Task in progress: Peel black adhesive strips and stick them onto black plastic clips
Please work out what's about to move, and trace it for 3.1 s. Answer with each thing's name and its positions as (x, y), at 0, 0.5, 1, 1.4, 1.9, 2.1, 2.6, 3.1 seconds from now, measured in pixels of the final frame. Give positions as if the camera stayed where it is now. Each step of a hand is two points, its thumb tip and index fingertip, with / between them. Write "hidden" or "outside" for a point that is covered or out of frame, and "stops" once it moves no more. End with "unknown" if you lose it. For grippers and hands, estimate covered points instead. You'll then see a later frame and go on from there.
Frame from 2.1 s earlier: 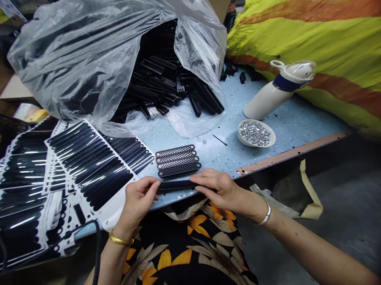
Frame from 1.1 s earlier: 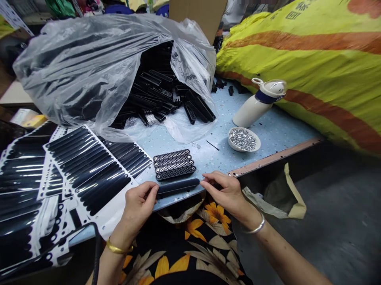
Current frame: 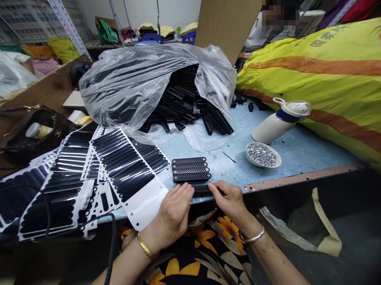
glossy black adhesive strip: hidden hidden (138, 201) (136, 203) (134, 195) (133, 194) (132, 192) (131, 184)
white sheet of black adhesive strips: (127, 173) (131, 175) (128, 187) (124, 189) (115, 186) (114, 185) (114, 183) (103, 176)
left hand: (185, 206)/(198, 189) (133, 221)/(135, 225) (132, 229)/(133, 233) (121, 219)/(124, 219) (127, 213)/(129, 218) (127, 211)/(128, 217) (117, 202)/(119, 213) (123, 195)/(124, 208)
right hand: (209, 183)/(209, 192) (215, 184)/(210, 183) (151, 209)/(147, 211) (141, 213)/(139, 212) (122, 214)/(133, 210) (124, 209)/(132, 211) (130, 209)/(126, 200) (128, 204)/(124, 199)

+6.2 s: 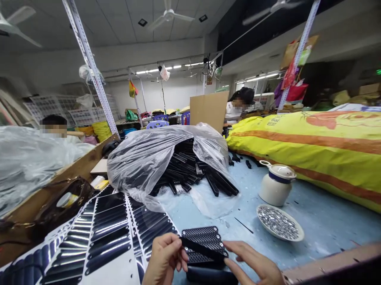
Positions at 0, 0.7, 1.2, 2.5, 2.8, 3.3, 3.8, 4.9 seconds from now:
glossy black adhesive strip: (204, 249) (219, 245) (217, 258) (202, 255) stops
left hand: (183, 237)/(180, 248) (176, 245)/(176, 252) (190, 278)/(187, 283) (184, 258)/(188, 252) (184, 257)/(188, 252) (184, 258)/(188, 252) (184, 257)/(188, 253) (183, 252)/(187, 255)
right hand: (229, 256)/(223, 244) (228, 249)/(223, 247) (227, 260)/(224, 263) (216, 253)/(213, 256) (214, 254)/(212, 255) stops

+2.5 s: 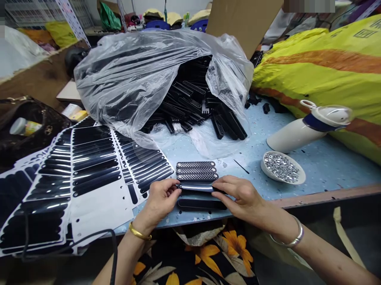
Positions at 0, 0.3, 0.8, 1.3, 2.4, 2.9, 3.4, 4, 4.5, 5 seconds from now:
left hand: (179, 189)/(183, 184) (179, 189)/(183, 184) (179, 189)/(183, 184) (179, 189)/(182, 185) (179, 185)/(182, 186) (180, 183)/(180, 188) (180, 184)/(180, 188) (181, 184)/(180, 188) (171, 186)/(176, 187) (106, 243)/(121, 229)
right hand: (215, 190)/(209, 191) (212, 189)/(208, 190) (209, 189)/(206, 191) (210, 189)/(206, 190) (210, 188)/(206, 190) (209, 189)/(204, 187) (214, 191)/(203, 186) (225, 193)/(225, 187) (228, 182)/(220, 185) (150, 215)/(140, 215)

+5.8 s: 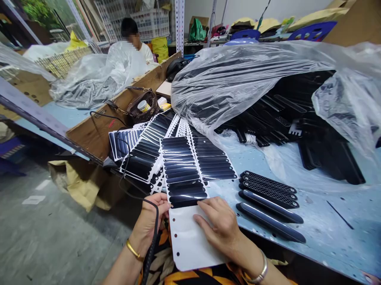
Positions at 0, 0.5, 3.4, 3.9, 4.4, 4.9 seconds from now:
glossy black adhesive strip: (188, 203) (196, 194) (328, 240) (333, 252) (310, 220) (291, 222)
white sheet of black adhesive strips: (186, 195) (185, 175) (177, 143) stops
left hand: (175, 205)/(174, 202) (188, 201)/(187, 202) (255, 186)/(241, 183) (306, 231)/(273, 220) (292, 216)/(264, 208) (276, 206)/(253, 202)
right hand: (199, 211)/(195, 207) (183, 199)/(187, 199) (373, 274)/(360, 269) (373, 280)/(350, 260) (348, 251)/(338, 232) (311, 242)/(300, 238)

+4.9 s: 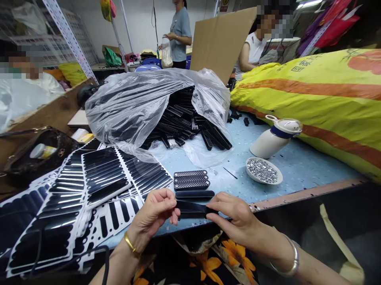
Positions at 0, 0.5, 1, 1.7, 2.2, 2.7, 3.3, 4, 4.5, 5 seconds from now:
glossy black adhesive strip: (192, 207) (211, 183) (208, 184) (197, 185) (192, 187) stops
left hand: (180, 201)/(173, 204) (178, 190)/(176, 196) (176, 191)/(174, 195) (177, 191)/(179, 191) (177, 192)/(180, 186) (177, 192)/(178, 187) (177, 192)/(179, 187) (179, 189)/(178, 188) (179, 184)/(177, 188) (178, 184)/(176, 189)
right hand: (209, 212)/(205, 213) (215, 190)/(216, 192) (215, 189)/(212, 189) (211, 183)/(206, 182) (205, 187)/(201, 185) (202, 187)/(197, 187) (202, 187)/(197, 188) (202, 186)/(197, 187) (201, 185)/(196, 186) (202, 185)/(200, 187)

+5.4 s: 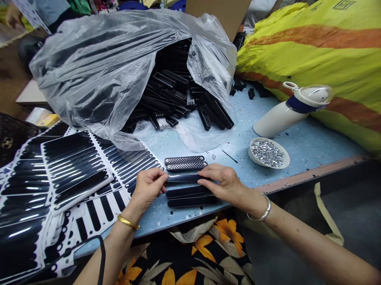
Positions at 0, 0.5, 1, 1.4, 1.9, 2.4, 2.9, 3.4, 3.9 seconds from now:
white sheet of black adhesive strips: (76, 170) (76, 170) (76, 170) (76, 170) (76, 170) (76, 170) (76, 170) (73, 168) (59, 184)
left hand: (170, 175)/(168, 180) (171, 175)/(169, 180) (171, 175)/(169, 180) (171, 175)/(169, 180) (171, 175)/(169, 179) (179, 177)/(174, 181) (138, 197)/(141, 198) (62, 211)/(61, 206) (56, 223)/(67, 216)
right hand: (198, 178)/(194, 177) (200, 178)/(194, 176) (201, 178)/(195, 175) (218, 171)/(214, 173) (201, 171)/(205, 179) (189, 172)/(200, 177) (194, 161)/(201, 168) (99, 186)/(93, 188) (89, 205)/(91, 206)

